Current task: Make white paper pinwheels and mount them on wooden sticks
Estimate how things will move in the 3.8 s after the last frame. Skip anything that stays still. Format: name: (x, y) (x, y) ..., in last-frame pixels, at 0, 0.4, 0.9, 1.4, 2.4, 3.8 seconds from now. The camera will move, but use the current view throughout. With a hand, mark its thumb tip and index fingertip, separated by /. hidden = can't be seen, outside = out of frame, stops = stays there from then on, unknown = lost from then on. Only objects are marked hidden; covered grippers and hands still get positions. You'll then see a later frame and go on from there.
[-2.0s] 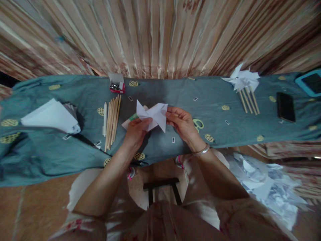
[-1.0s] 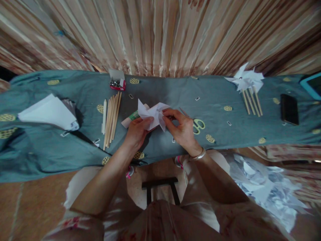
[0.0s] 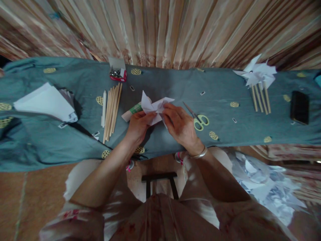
left hand: (157, 112)/(156, 110) (158, 112)/(157, 111) (160, 113)/(159, 112) (161, 114)/(160, 113) (162, 115)/(161, 116) (160, 112)/(158, 111)
right hand: (164, 116)/(159, 114) (163, 116)/(159, 115) (162, 114)/(161, 116) (163, 114)/(161, 116) (163, 114)/(163, 117) (164, 108)/(164, 116)

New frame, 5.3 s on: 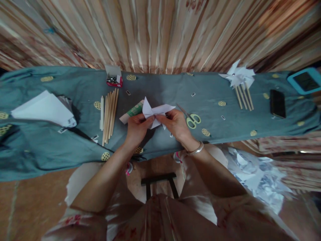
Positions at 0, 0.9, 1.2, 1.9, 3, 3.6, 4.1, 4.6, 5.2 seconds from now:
white paper pinwheel: (156, 114) (153, 116) (149, 114) (109, 94) (61, 83) (66, 83) (70, 84) stops
left hand: (156, 116)/(155, 116) (154, 118)/(152, 118) (151, 116)/(148, 114) (114, 98)/(111, 99) (67, 84)/(68, 90) (72, 85)/(73, 93) (75, 86)/(75, 92) stops
right hand: (153, 115)/(154, 115) (151, 118)/(154, 119) (159, 102)/(162, 112) (154, 110)/(153, 111) (109, 78)/(112, 81) (107, 77)/(110, 79) (104, 76)/(107, 76) (103, 75)/(107, 80) (116, 69)/(116, 71)

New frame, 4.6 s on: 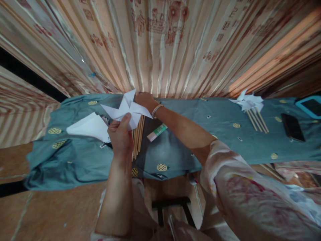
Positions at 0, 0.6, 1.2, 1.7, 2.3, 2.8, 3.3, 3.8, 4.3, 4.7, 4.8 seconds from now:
white paper pinwheel: (128, 110) (128, 111) (129, 112) (131, 111) (136, 113) (170, 126) (173, 131) stops
metal thumbtack: hidden hidden (153, 100) (164, 112) (164, 114) (184, 133) (176, 134) stops
left hand: (131, 112)/(127, 117) (131, 113)/(127, 116) (134, 113)/(130, 117) (134, 112)/(131, 117) (141, 114)/(138, 116) (175, 129)/(169, 128) (178, 133)/(173, 131) stops
right hand: (137, 100)/(137, 103) (147, 96)/(145, 96) (152, 104)/(152, 104) (165, 114)/(162, 114) (165, 117)/(163, 118) (185, 134)/(184, 135) (179, 136)/(176, 136) stops

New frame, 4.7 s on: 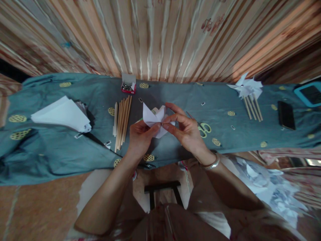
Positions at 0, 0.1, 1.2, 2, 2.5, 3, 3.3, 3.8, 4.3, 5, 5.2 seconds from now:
white paper pinwheel: (157, 120) (158, 121) (158, 120) (157, 119) (158, 119) (159, 118) (159, 118) (160, 117) (162, 117) stops
left hand: (163, 124)/(160, 121) (163, 125)/(160, 121) (165, 125)/(161, 120) (164, 124)/(159, 119) (165, 124)/(159, 119) (165, 124)/(159, 120) (162, 123)/(158, 118) (161, 122)/(159, 117) (162, 121)/(161, 118) (165, 120)/(162, 120) (168, 119)/(163, 119)
right hand: (163, 125)/(163, 125) (163, 126)/(163, 125) (163, 125)/(164, 125) (161, 124)/(164, 120) (163, 123)/(165, 107) (163, 122)/(166, 109) (163, 121)/(166, 110) (163, 121)/(166, 111) (165, 121)/(168, 112) stops

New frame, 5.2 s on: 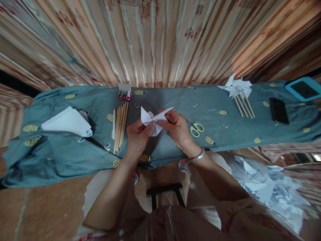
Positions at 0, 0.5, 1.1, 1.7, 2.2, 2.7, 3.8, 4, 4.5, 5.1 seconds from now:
white paper pinwheel: (154, 120) (155, 121) (158, 123) (157, 123) (156, 122) (154, 123) (160, 120) (162, 119) (151, 128) (147, 121)
metal thumbtack: (156, 121) (156, 123) (159, 125) (158, 125) (158, 124) (156, 125) (162, 121) (164, 120) (152, 128) (148, 121)
green and white glue tube: hidden hidden (142, 123) (142, 123) (142, 123) (142, 123) (142, 123) (142, 123) (145, 120) (134, 113)
left hand: (158, 121)/(155, 121) (159, 124)/(154, 120) (162, 125)/(156, 122) (161, 124)/(156, 121) (162, 124)/(156, 121) (158, 125)/(153, 122) (127, 124)/(129, 122) (125, 126)/(125, 123) (125, 125)/(124, 125) (131, 125)/(129, 126)
right hand: (156, 122)/(160, 114) (156, 123)/(159, 116) (159, 125)/(161, 118) (157, 126)/(162, 120) (157, 126)/(162, 120) (155, 126)/(158, 123) (163, 121)/(162, 121) (165, 120)/(164, 119) (152, 130)/(152, 130) (149, 122)/(148, 120)

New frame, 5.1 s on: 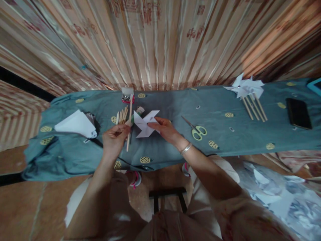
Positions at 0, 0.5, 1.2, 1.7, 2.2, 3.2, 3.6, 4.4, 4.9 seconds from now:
white paper pinwheel: (146, 124) (184, 138) (172, 153) (170, 151) stops
wooden stick: (129, 123) (167, 160) (171, 165) (171, 166) (171, 166) (171, 166) (171, 166) stops
metal thumbtack: (147, 124) (187, 136) hidden hidden hidden hidden hidden hidden (172, 147)
left hand: (131, 128)/(129, 129) (171, 159)/(170, 158) (174, 169)/(172, 172) (173, 170)/(173, 174) stops
right hand: (147, 125)/(148, 123) (186, 138)/(184, 135) (176, 152)/(174, 153) (178, 150)/(172, 150) (177, 150)/(172, 149) (177, 149)/(171, 148) (176, 151)/(172, 149) (176, 150)/(171, 149) (172, 148)/(171, 148)

